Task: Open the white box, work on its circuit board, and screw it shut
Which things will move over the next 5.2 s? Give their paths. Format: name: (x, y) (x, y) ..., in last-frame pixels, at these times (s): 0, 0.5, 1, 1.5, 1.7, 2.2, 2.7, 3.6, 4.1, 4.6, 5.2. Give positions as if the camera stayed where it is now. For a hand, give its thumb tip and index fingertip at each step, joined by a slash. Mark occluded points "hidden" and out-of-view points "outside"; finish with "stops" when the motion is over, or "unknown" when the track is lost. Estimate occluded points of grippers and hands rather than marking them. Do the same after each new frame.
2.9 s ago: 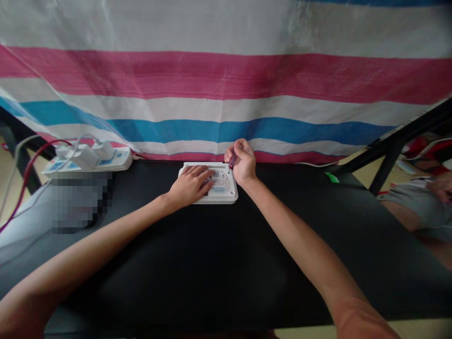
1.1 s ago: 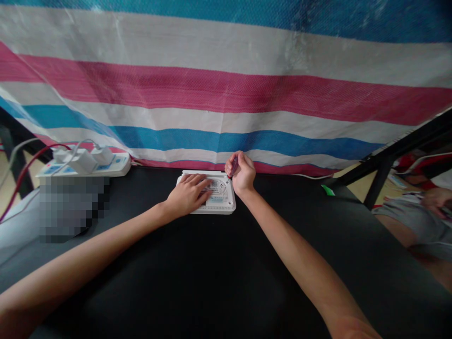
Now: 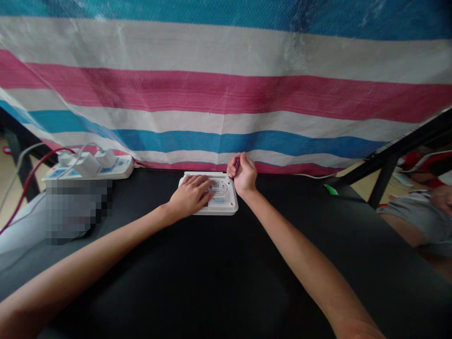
purple-handled screwdriver: (237, 165) (238, 165) (238, 165) (237, 165) (236, 168) (237, 169) (237, 168) (239, 168) (249, 161) (240, 164) (237, 165)
right hand: (243, 149)/(236, 162) (244, 150)/(237, 160) (245, 150)/(237, 160) (243, 151)/(236, 162) (238, 154)/(237, 166) (239, 152)/(238, 161) (240, 152)/(240, 162) (244, 151)/(238, 168) (258, 143)/(250, 162) (243, 151)/(239, 162) (244, 149)/(235, 162)

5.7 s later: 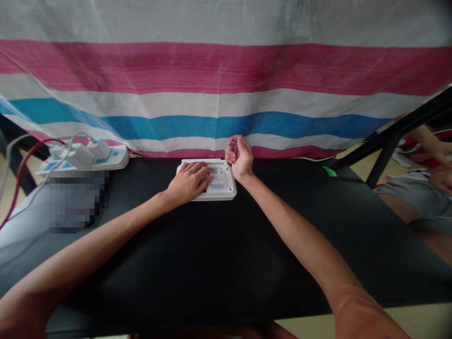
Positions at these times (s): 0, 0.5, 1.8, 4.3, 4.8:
purple-handled screwdriver: (234, 151) (236, 149) (244, 146) (237, 170) (238, 169)
small screw: hidden hidden (215, 174) (172, 189) (172, 189)
left hand: (211, 179)/(212, 171) (211, 179)/(212, 171) (220, 177)/(215, 185) unknown
right hand: (239, 133)/(234, 144) (244, 133)/(233, 146) (264, 118)/(242, 147) (242, 158)/(235, 168) (243, 158)/(236, 168)

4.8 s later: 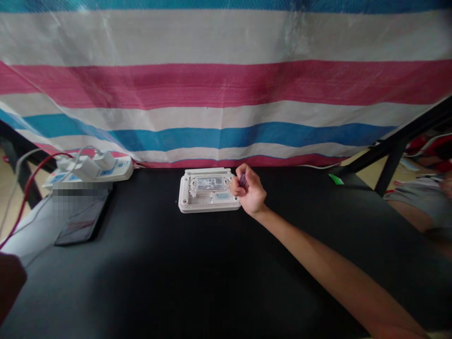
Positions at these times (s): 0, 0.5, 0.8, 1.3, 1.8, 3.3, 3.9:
right hand: (247, 171)/(241, 180) (251, 168)/(242, 184) (249, 169)/(245, 179) (254, 166)/(246, 185) (249, 167)/(249, 181) (259, 169)/(245, 180) (251, 172)/(250, 179)

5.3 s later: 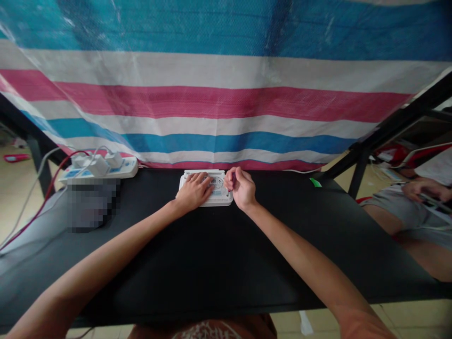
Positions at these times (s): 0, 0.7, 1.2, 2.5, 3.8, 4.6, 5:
right hand: (238, 165)/(231, 179) (237, 167)/(233, 179) (229, 169)/(232, 177) (231, 181)/(222, 179) (231, 181)/(227, 185) (231, 180)/(220, 179) (232, 182)/(220, 181)

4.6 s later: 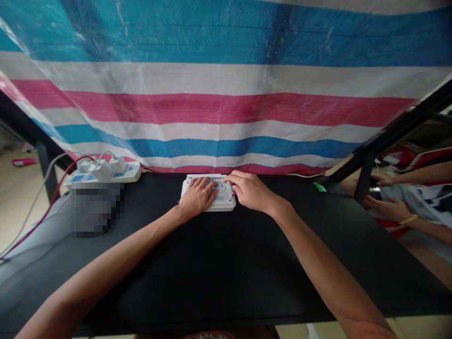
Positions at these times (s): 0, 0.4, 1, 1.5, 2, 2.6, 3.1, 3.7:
right hand: (234, 184)/(222, 184) (235, 187)/(222, 185) (233, 183)/(227, 182) (230, 181)/(229, 190) (237, 185)/(233, 185) (232, 182)/(230, 189) (231, 180)/(230, 185) (227, 190)/(230, 193)

